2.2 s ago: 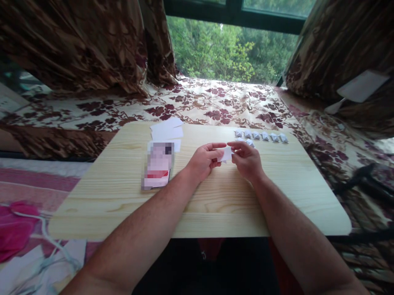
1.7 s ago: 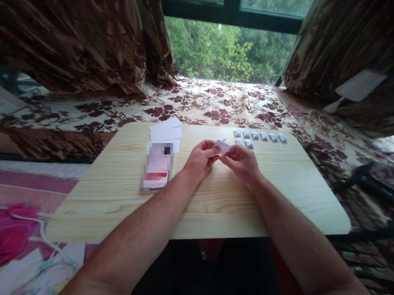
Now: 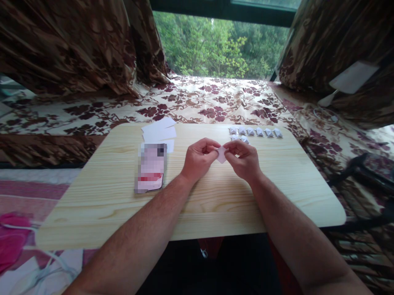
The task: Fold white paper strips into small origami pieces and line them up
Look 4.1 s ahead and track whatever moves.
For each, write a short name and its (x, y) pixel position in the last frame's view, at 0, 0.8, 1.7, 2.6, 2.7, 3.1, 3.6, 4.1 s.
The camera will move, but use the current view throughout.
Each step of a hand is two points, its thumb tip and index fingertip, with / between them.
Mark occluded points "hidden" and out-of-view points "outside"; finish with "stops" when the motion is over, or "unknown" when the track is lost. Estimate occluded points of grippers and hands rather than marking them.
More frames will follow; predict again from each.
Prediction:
left hand: (221, 152)/(221, 148) (219, 153)/(221, 149) (219, 153)/(218, 150) (221, 150)/(213, 144) stops
right hand: (226, 154)/(223, 150) (228, 155)/(222, 145) (227, 155)/(223, 155) (225, 153)/(223, 141) (225, 152)/(224, 142) (224, 148)/(224, 146) stops

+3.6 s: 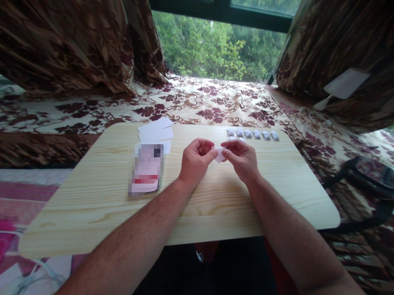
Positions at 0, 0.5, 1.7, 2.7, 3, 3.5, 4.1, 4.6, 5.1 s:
right hand: (222, 151)/(223, 146) (222, 151)/(222, 149) (218, 151)/(222, 156) (219, 152)/(221, 154) (219, 152)/(222, 155) (218, 151)/(223, 157) (219, 150)/(222, 154) stops

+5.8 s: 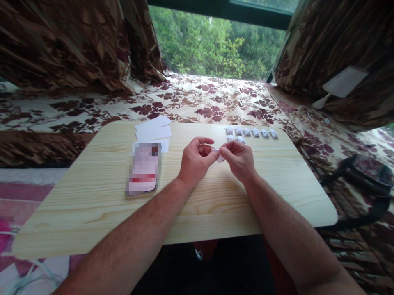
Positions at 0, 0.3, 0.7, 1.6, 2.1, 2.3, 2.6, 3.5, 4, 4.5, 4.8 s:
small white folded paper: (220, 156) (220, 156) (220, 157) (220, 158) (220, 158) (220, 158) (219, 158) (217, 158) (216, 159) (216, 150) (214, 146)
left hand: (221, 152)/(213, 143) (222, 152)/(214, 144) (222, 153)/(215, 145) (222, 154)/(216, 149) (221, 150)/(216, 155) (220, 150)/(216, 155) (220, 150)/(216, 155) (218, 150)/(215, 155) (217, 151)/(214, 155) (213, 146)/(211, 149) (212, 146)/(207, 146)
right hand: (219, 148)/(221, 152) (220, 149)/(222, 153) (219, 149)/(221, 153) (219, 150)/(221, 153) (220, 149)/(221, 153) (219, 149)/(221, 153) (219, 149)/(221, 154) (218, 151)/(220, 154) (217, 153)/(220, 156) (216, 152)/(217, 147) (213, 154)/(217, 157)

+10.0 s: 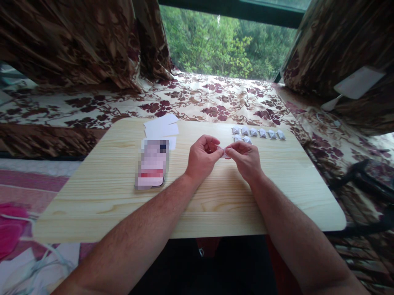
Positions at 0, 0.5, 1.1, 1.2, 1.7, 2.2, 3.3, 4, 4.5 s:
small white folded paper: (225, 154) (224, 155) (223, 156) (223, 156) (223, 157) (223, 157) (225, 144) (225, 151) (225, 154)
right hand: (225, 149)/(226, 151) (224, 150)/(226, 153) (224, 152)/(226, 155) (224, 151)/(226, 154) (223, 151)/(227, 155) (224, 152)/(226, 156) (228, 146)/(232, 146) (225, 148)/(226, 144) (225, 150)/(227, 147)

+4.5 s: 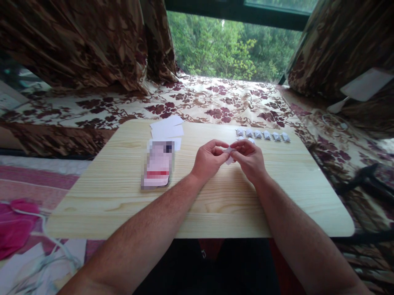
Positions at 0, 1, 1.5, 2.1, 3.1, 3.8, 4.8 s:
left hand: (234, 153)/(230, 148) (230, 155)/(229, 150) (228, 157)/(228, 152) (226, 157)/(225, 154) (232, 153)/(225, 151) stops

